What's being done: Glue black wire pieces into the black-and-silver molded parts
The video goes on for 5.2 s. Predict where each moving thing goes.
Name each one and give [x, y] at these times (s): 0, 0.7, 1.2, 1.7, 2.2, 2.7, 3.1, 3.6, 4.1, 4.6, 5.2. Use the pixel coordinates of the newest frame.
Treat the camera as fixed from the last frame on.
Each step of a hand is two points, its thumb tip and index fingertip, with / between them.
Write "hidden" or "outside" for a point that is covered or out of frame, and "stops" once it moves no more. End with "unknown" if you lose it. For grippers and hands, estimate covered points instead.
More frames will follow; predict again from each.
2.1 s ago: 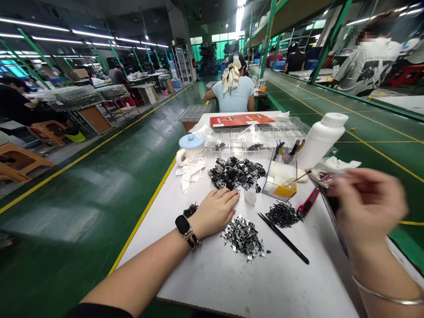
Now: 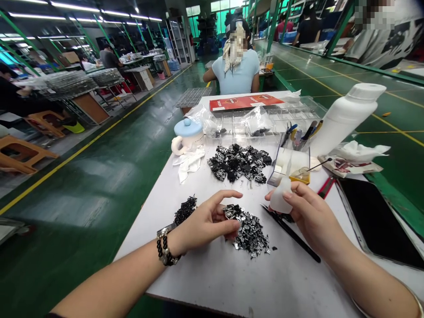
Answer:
small translucent glue bottle: [282, 197] [308, 195] [315, 217] [314, 216] [313, 217] [318, 217] [325, 207] [259, 187] stops
black-and-silver molded part: [231, 226] [245, 228] [246, 228] [246, 228] [246, 228] [246, 228] [246, 229] [244, 226] [242, 222] [245, 232] [241, 230]
left hand: [241, 223]/[239, 202] [247, 241]/[249, 219] [249, 242]/[248, 221] [250, 242]/[249, 221] [249, 242]/[248, 222] [249, 240]/[249, 222] [250, 240]/[249, 222] [248, 237]/[247, 218] [245, 232]/[244, 214] [247, 248]/[252, 221] [241, 241]/[248, 217]
right hand: [283, 191]/[280, 191] [313, 193]/[309, 195] [307, 214]/[306, 211] [305, 213]/[305, 212] [304, 215]/[304, 211] [311, 215]/[309, 212] [316, 201]/[318, 203] [262, 195]/[271, 186] [269, 245]/[273, 254] [263, 215]/[262, 224] [268, 227]/[253, 226]

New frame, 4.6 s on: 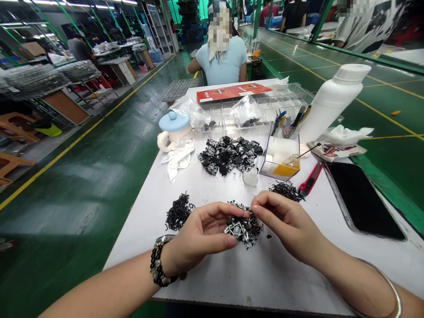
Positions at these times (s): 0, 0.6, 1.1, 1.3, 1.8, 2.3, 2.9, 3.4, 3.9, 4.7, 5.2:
black-and-silver molded part: [237, 227] [233, 225] [235, 225] [238, 226] [236, 222] [236, 219] [239, 220] [240, 220] [240, 220] [244, 223] [247, 224]
small black-and-silver insert piece: [250, 209] [244, 216] [246, 219] [262, 207] [238, 215] [241, 214] hidden hidden hidden hidden hidden
left hand: [240, 243]/[244, 214] [233, 237]/[239, 211] [234, 238]/[241, 212] [239, 238]/[242, 214] [242, 238]/[235, 213] [243, 234]/[236, 211] [245, 236]/[236, 211] [246, 239]/[237, 212] [246, 238]/[238, 212] [249, 242]/[246, 213] [249, 243]/[247, 215]
right hand: [255, 207]/[254, 216] [260, 218]/[246, 219] [262, 220]/[252, 216] [261, 215]/[260, 208] [244, 224]/[242, 219] [245, 217]/[245, 219] [251, 220]/[247, 221] [251, 223]/[249, 224] [253, 224]/[249, 226] [254, 225]/[248, 226] [260, 228]/[257, 238]

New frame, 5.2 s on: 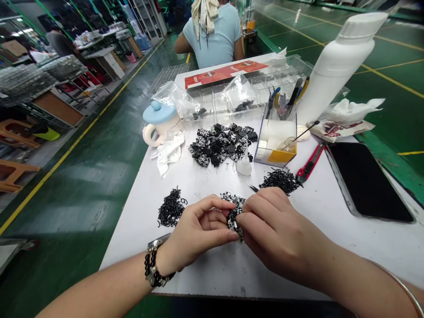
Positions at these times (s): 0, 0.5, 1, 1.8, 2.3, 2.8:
black-and-silver molded part: [235, 219] [235, 222] [231, 221] [226, 218] [224, 215] [219, 205]
left hand: [238, 239]/[236, 209] [237, 240]/[234, 210] [234, 238]/[231, 210] [233, 238]/[220, 212] [231, 237]/[220, 211] [224, 221]/[219, 194]
right hand: [248, 222]/[247, 233] [245, 218]/[245, 229] [230, 217]/[235, 220] [230, 223]/[233, 224] [233, 219]/[229, 224] [242, 230]/[224, 213]

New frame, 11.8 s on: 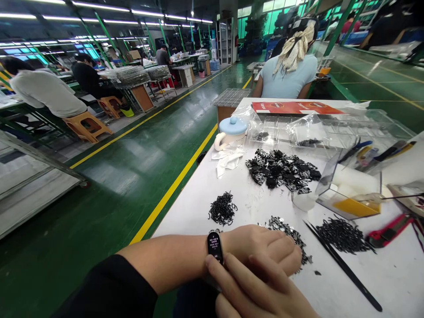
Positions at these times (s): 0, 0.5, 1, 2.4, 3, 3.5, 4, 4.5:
black-and-silver molded part: hidden hidden hidden [291, 240] [299, 241] outside [306, 312] [291, 234]
curved black wire piece: hidden hidden hidden hidden hidden [235, 209] [262, 201] [296, 223]
right hand: [225, 298]/[219, 293] [226, 295]/[220, 286] [263, 269]/[252, 248] [297, 250]/[295, 236] [318, 243]/[296, 221] [243, 210]/[238, 211] [263, 201]/[265, 209] [301, 225]/[302, 237]

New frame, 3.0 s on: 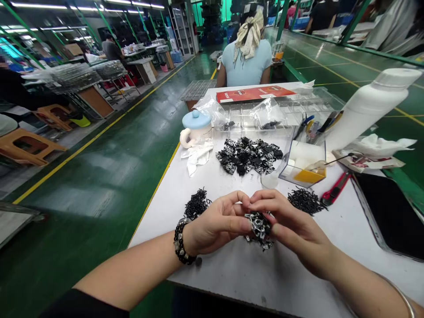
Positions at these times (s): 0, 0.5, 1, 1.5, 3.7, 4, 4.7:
black-and-silver molded part: [258, 225] [269, 307] [263, 295] [251, 221] hidden hidden [264, 223]
curved black wire piece: hidden [208, 207] [225, 194] [256, 209] hidden hidden [277, 219]
left hand: [255, 230]/[250, 211] outside/[278, 304] outside/[264, 274] [248, 223]/[247, 208] unknown
right hand: [274, 223]/[255, 206] [215, 205]/[211, 207] [224, 195]/[229, 201] [259, 209]/[262, 220] [252, 255]/[236, 256] [262, 247]/[243, 250] [289, 221]/[286, 221]

